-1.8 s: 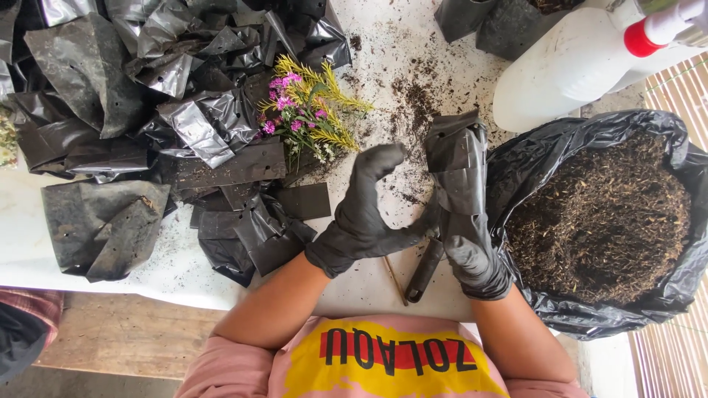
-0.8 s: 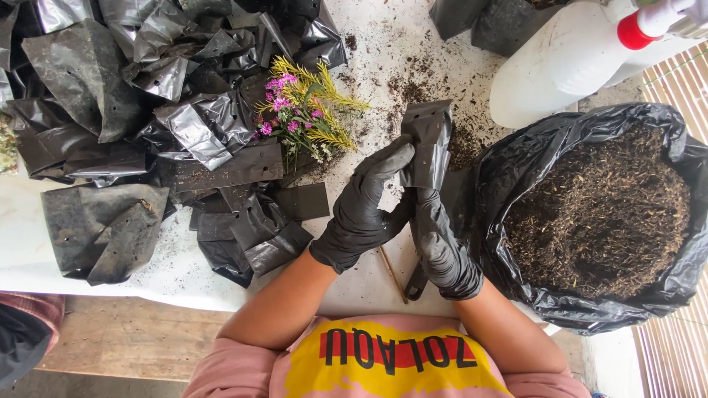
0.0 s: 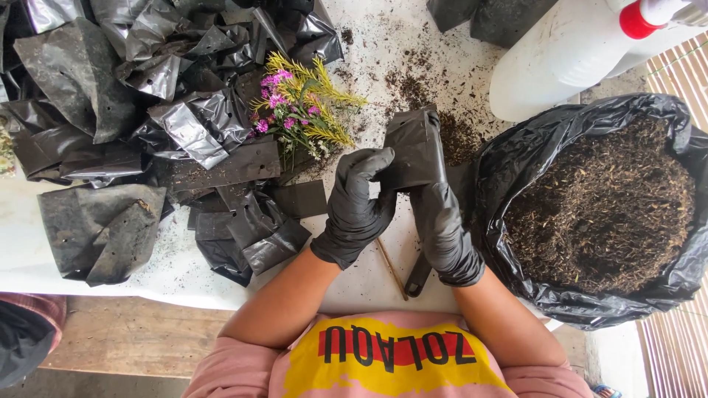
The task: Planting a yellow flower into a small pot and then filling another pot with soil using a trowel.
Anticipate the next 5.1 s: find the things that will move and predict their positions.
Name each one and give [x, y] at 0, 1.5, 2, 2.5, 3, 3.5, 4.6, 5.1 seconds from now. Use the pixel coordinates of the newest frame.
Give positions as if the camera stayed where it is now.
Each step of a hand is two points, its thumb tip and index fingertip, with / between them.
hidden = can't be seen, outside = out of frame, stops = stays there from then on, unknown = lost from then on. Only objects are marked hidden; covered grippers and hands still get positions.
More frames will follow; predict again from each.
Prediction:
small black plastic grow bag: [414, 150] [420, 176] [453, 160] [465, 170] [470, 163] [471, 163] [463, 162] [465, 160]
black garden trowel: [423, 268] [498, 231] [678, 294] [644, 298] [666, 284] [639, 222] [645, 309] [652, 276]
left hand: [402, 189]/[392, 163] [391, 146]/[408, 143] [429, 142]/[462, 137] [445, 149]/[468, 132] [461, 144]/[478, 128] [460, 150]/[478, 129] [449, 151]/[472, 127] [448, 149]/[473, 127]
right hand: [420, 198]/[411, 132] [520, 256]/[515, 238] [691, 337]/[704, 322] [637, 306]/[650, 305] [655, 306]/[670, 307] [643, 242]/[647, 230] [641, 313]/[642, 321] [646, 300]/[663, 298]

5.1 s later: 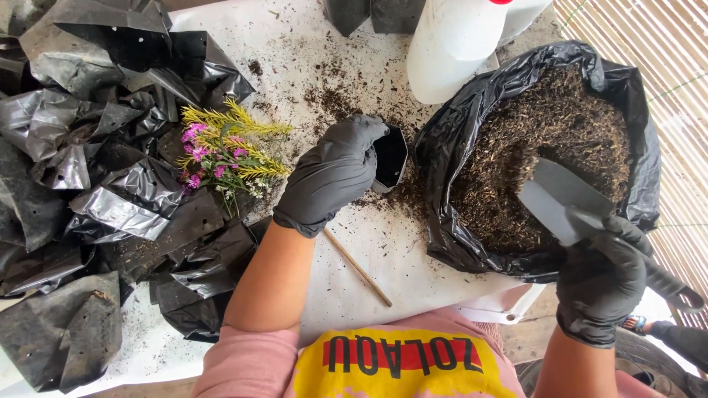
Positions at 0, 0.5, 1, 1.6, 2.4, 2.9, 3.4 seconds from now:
black garden trowel: [592, 221] [573, 205] [505, 172] [626, 244] [585, 230] [548, 194] [600, 210]
left hand: [368, 152]/[386, 124] [369, 156]/[386, 125] [384, 157]/[398, 140] [380, 156]/[394, 129] [376, 158]/[391, 128] [383, 157]/[396, 134] [374, 156]/[390, 131]
right hand: [600, 242]/[614, 237] [591, 224]/[599, 219] [513, 178]/[512, 161] [672, 259]/[676, 258] [595, 246]/[611, 240] [566, 215]/[583, 209] [619, 210]/[613, 227]

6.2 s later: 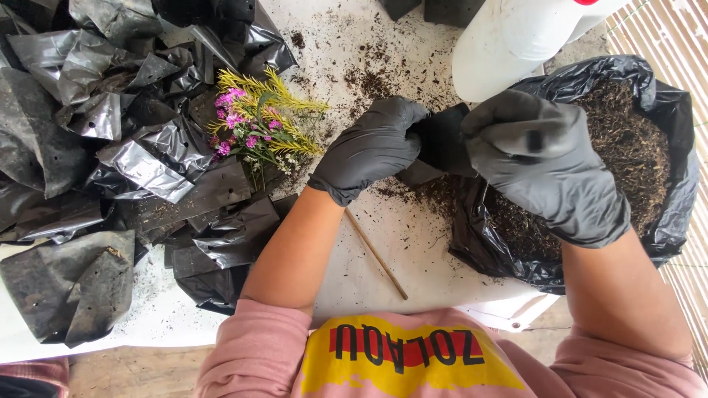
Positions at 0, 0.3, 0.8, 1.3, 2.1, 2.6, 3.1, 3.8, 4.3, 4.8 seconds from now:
small black plastic grow bag: [421, 160] [428, 148] [415, 153] [419, 156] [411, 158] [429, 144] [427, 145] [437, 149] [432, 144] [431, 145]
black garden trowel: [465, 138] [486, 157] [513, 139] [487, 128] [476, 134] [658, 286] [614, 263] [625, 213] [546, 144] [632, 268]
left hand: [413, 139]/[424, 144] [419, 124]/[417, 122] [385, 127]/[385, 124] [410, 127]/[394, 128] [410, 129]/[386, 136] [411, 135]/[429, 125] [408, 139]/[425, 123] [419, 141]/[436, 118] [429, 152]/[438, 119] [414, 140]/[431, 114]
right hand: [470, 129]/[465, 137] [463, 140]/[458, 150] [512, 137]/[531, 167] [484, 120]/[495, 119] [492, 123]/[498, 128] [685, 302]/[691, 306] [626, 267]/[643, 267] [647, 215]/[660, 224] [552, 145]/[548, 135] [679, 267]/[683, 269]

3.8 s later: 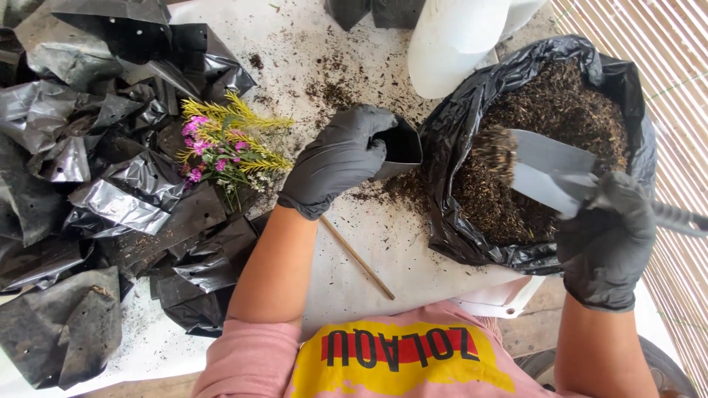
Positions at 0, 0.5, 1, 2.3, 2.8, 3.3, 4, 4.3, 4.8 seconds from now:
small black plastic grow bag: [399, 147] [393, 143] [393, 144] [393, 143] [382, 141] stops
black garden trowel: [581, 186] [491, 129] [604, 238] [575, 181] [485, 123] [525, 126] [613, 229] [604, 221] [609, 214]
left hand: [379, 142]/[394, 118] [389, 151]/[396, 118] [376, 142]/[389, 114] [373, 143]/[386, 109] [373, 143]/[382, 136] [372, 141]/[379, 105] [369, 136]/[383, 121] stops
right hand: [601, 184]/[613, 192] [496, 130]/[493, 120] [647, 231]/[650, 233] [605, 188]/[618, 185] [499, 107]/[498, 103] [574, 125]/[559, 129] [618, 228]/[634, 235] [609, 222]/[624, 225] [633, 230]/[641, 227]

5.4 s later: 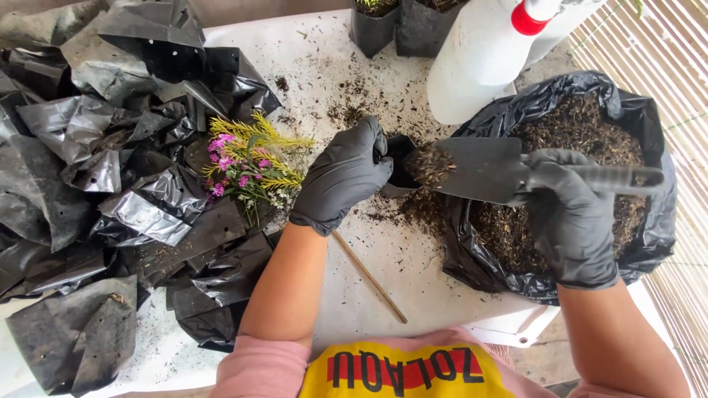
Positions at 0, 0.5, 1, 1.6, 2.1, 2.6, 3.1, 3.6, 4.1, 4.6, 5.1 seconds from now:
black garden trowel: [522, 174] [437, 155] [412, 151] [614, 204] [598, 269] [606, 252] [549, 199] [510, 180] [635, 277] [591, 252] [606, 246]
left hand: [388, 161]/[379, 148] [387, 156]/[379, 147] [383, 152]/[373, 144] [384, 154]/[373, 145] [389, 148]/[382, 151] [389, 151]/[376, 140] [385, 152]/[364, 165] [384, 153]/[369, 162] [364, 155]/[372, 156] [370, 154]/[368, 146] [380, 148]/[368, 151]
right hand: [536, 165]/[537, 162] [454, 140]/[448, 145] [416, 137]/[415, 162] [650, 225]/[655, 201] [614, 273]/[620, 279] [620, 271]/[634, 266] [577, 198]/[584, 198] [517, 182]/[527, 185] [652, 286]/[654, 300] [602, 261]/[615, 262] [628, 262]/[632, 256]

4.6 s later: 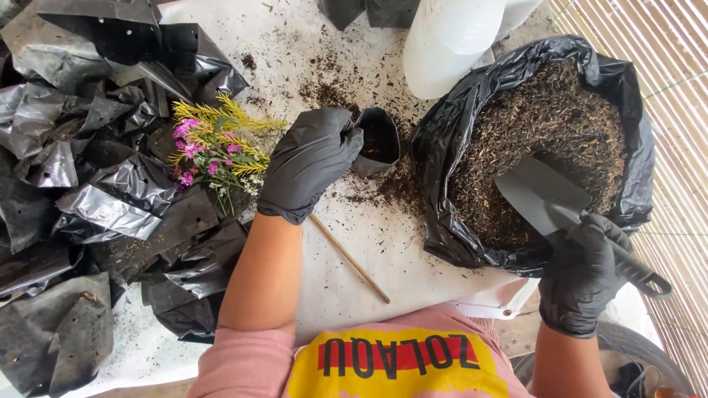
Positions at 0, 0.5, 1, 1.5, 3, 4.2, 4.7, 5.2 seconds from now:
black garden trowel: [573, 221] [587, 214] [509, 144] [552, 163] [566, 197] [505, 144] [616, 240] [578, 217]
left hand: [345, 130]/[344, 122] [355, 123]/[343, 127] [356, 122]/[342, 135] [351, 123]/[339, 135] [362, 122]/[339, 133] [357, 124]/[341, 118] [372, 120]/[384, 101] [375, 114]/[388, 102]
right hand: [583, 230]/[596, 229] [609, 229]/[612, 223] [524, 138]/[534, 140] [570, 159]/[608, 171] [598, 200]/[607, 195] [511, 140]/[505, 144] [627, 248]/[626, 253] [587, 229]/[597, 227]

